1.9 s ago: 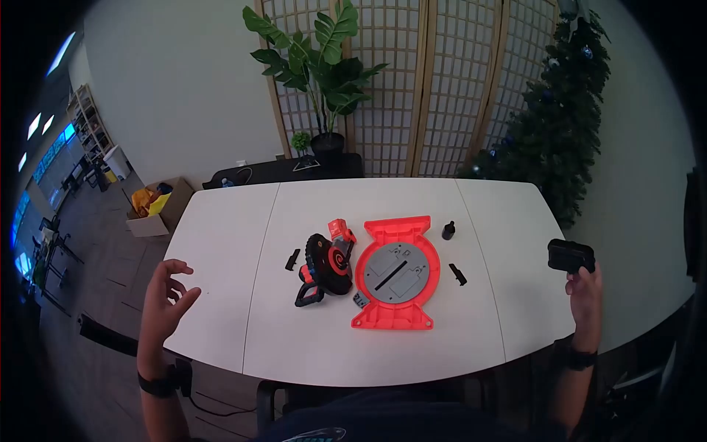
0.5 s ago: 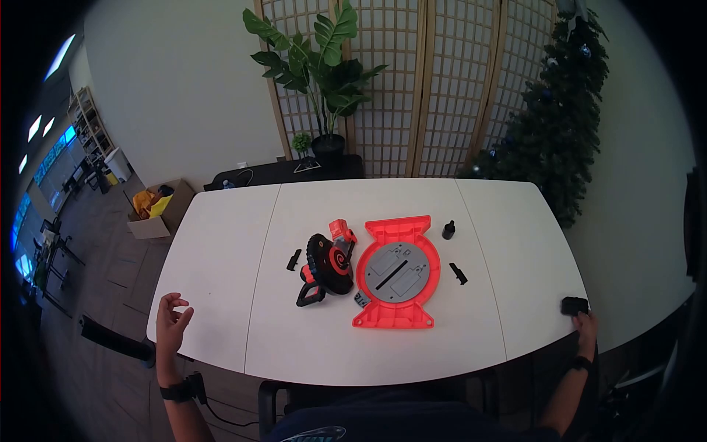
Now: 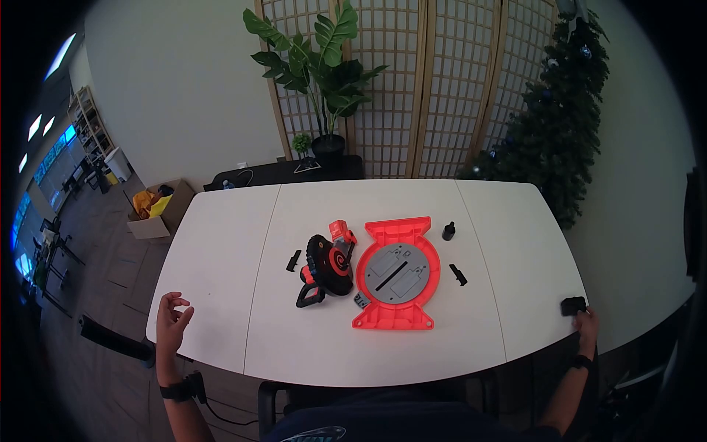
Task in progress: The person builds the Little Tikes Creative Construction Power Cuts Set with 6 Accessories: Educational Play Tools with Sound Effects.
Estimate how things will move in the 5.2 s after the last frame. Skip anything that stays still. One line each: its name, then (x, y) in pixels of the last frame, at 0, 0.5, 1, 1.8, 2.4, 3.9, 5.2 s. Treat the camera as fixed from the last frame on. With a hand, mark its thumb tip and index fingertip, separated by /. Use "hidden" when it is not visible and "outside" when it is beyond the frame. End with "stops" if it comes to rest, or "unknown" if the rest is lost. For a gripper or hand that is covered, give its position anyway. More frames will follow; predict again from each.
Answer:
black and orange toy saw head with handle: (330, 264) (330, 264) (330, 264) (330, 264) (330, 264) (326, 254) (315, 232)
flat black plastic clip: (458, 275) (458, 275) (458, 275) (456, 271) (456, 263) (458, 253) (458, 253)
left hand: (190, 307)/(179, 292) (195, 300)/(186, 285) (244, 271)/(240, 257) (294, 268)/(295, 249) (294, 265)/(293, 255) (325, 249)/(313, 244) (306, 226)/(289, 211)
right hand: (580, 308)/(586, 303) (582, 290)/(589, 284) (507, 262)/(512, 256) (456, 282)/(458, 264) (463, 266)/(460, 256) (421, 266)/(432, 260) (428, 259)/(428, 253)

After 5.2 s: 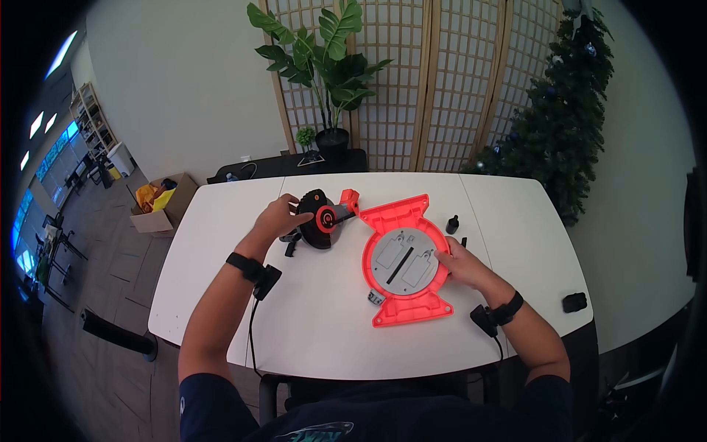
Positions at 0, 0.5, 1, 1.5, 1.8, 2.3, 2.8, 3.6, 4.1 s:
orange toy saw base with gray turntable: (404, 261) (401, 243) (384, 242) (385, 245) (384, 237) (382, 232) (386, 232) (383, 269) (378, 278)
left hand: (311, 215)/(293, 200) (331, 205)/(322, 214) (334, 206)/(341, 228) (348, 245)/(349, 255) (348, 249)/(353, 244) (350, 251)/(347, 243) (362, 261)/(361, 247) (343, 234)/(335, 216) (345, 237)/(344, 235)
right hand: (434, 249)/(434, 244) (436, 236)/(438, 216) (430, 256)/(418, 241) (421, 266)/(411, 263) (423, 267)/(412, 251) (425, 249)/(444, 219) (414, 246)/(421, 237) (419, 251)/(414, 222) (416, 258)/(406, 233)

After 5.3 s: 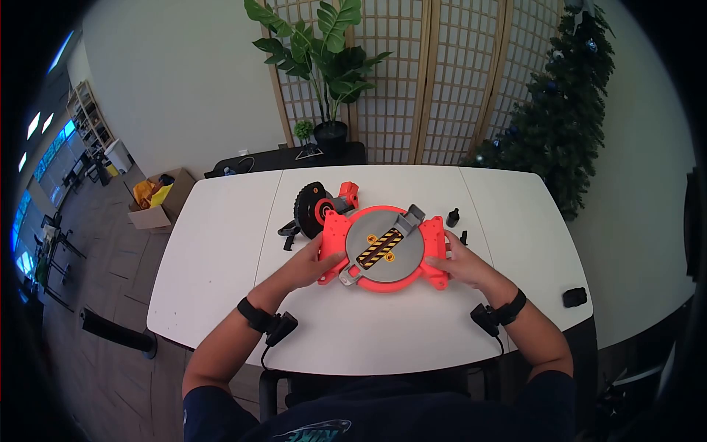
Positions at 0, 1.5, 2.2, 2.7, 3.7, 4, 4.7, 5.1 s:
orange toy saw base with gray turntable: (383, 246) (383, 263) (384, 253) stops
left hand: (346, 251)/(337, 234) (350, 289)/(326, 265) (354, 281)/(337, 240) (335, 288)/(347, 226) (339, 291)/(349, 223) stops
right hand: (425, 257)/(435, 228) (417, 282)/(430, 246) (416, 271)/(428, 239) (408, 245)/(404, 220) (402, 230)/(399, 220) (398, 228)/(395, 220) (392, 223)/(386, 219) (389, 223)/(382, 219)

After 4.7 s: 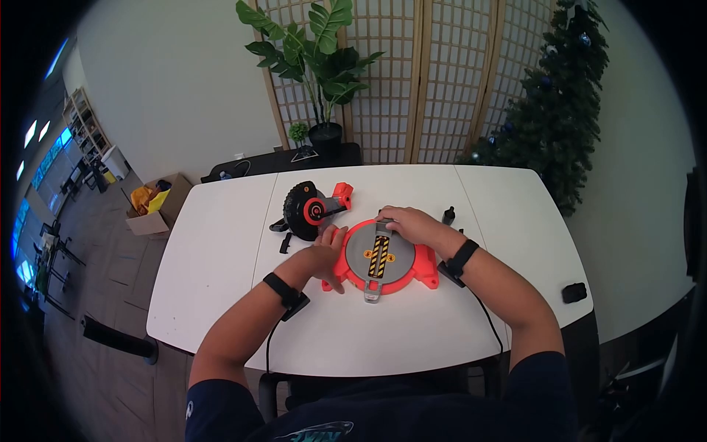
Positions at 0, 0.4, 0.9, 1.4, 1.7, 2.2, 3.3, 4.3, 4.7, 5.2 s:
left hand: (337, 292)/(343, 225) (337, 291)/(344, 224) (338, 293)/(342, 225) (340, 292)/(343, 225) (343, 291)/(343, 225) (359, 283)/(345, 225) (359, 286)/(346, 226) unknown
right hand: (387, 224)/(381, 220) (384, 223)/(377, 220) (381, 222)/(374, 220) (385, 235)/(388, 199) (405, 275)/(404, 223) (409, 279)/(402, 226) stops

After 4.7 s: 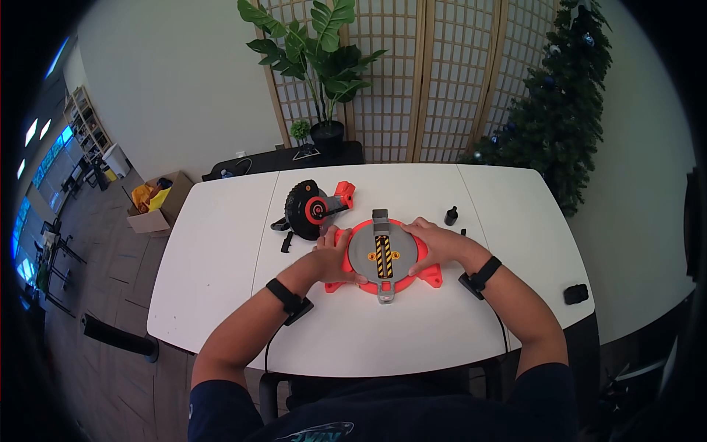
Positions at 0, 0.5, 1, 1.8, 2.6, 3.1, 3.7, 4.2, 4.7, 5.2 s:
black and orange toy saw head with handle: (309, 209) (309, 209) (309, 209) (309, 209) (309, 209) (310, 210) (310, 209) (314, 200) (350, 220) (360, 218)
left hand: (361, 285)/(348, 225) (361, 285)/(348, 225) (361, 285)/(348, 225) (360, 285)/(348, 226) (329, 217)/(318, 205) (301, 206)/(290, 207) (307, 199)/(295, 204) (311, 203)/(297, 196) (343, 253)/(337, 228) (348, 261)/(315, 199)
right hand: (413, 275)/(405, 224) (413, 276)/(405, 225) (413, 276)/(405, 224) (414, 276)/(405, 224) (413, 277)/(405, 225) (413, 271)/(408, 218) (409, 268)/(406, 217) (406, 255)/(407, 209) (409, 211)/(410, 209) (426, 205)/(426, 202)

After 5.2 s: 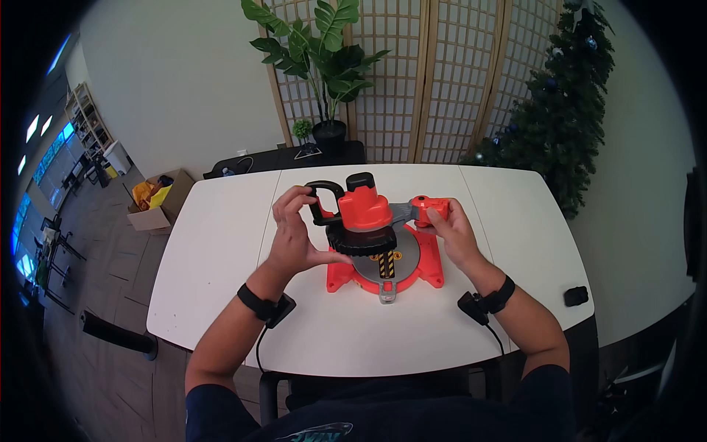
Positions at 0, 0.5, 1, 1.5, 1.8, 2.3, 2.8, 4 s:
black and orange toy saw head with handle: (362, 218) (364, 223) (363, 231) (377, 240) (382, 224) (410, 186) (397, 200) (381, 217)
left hand: (351, 261)/(319, 198) (306, 186)/(324, 201) (319, 184)/(329, 202) (378, 221)/(363, 214) (373, 226)/(355, 179) (376, 237)/(363, 230) (365, 238)/(363, 236) (350, 231)/(351, 231)
right hand: (428, 205)/(429, 203) (431, 206)/(429, 203) (415, 230)/(421, 205) (397, 245)/(395, 203) (408, 228)/(412, 192) (440, 191)/(437, 178) (423, 220)/(428, 183) (420, 215)/(422, 214)

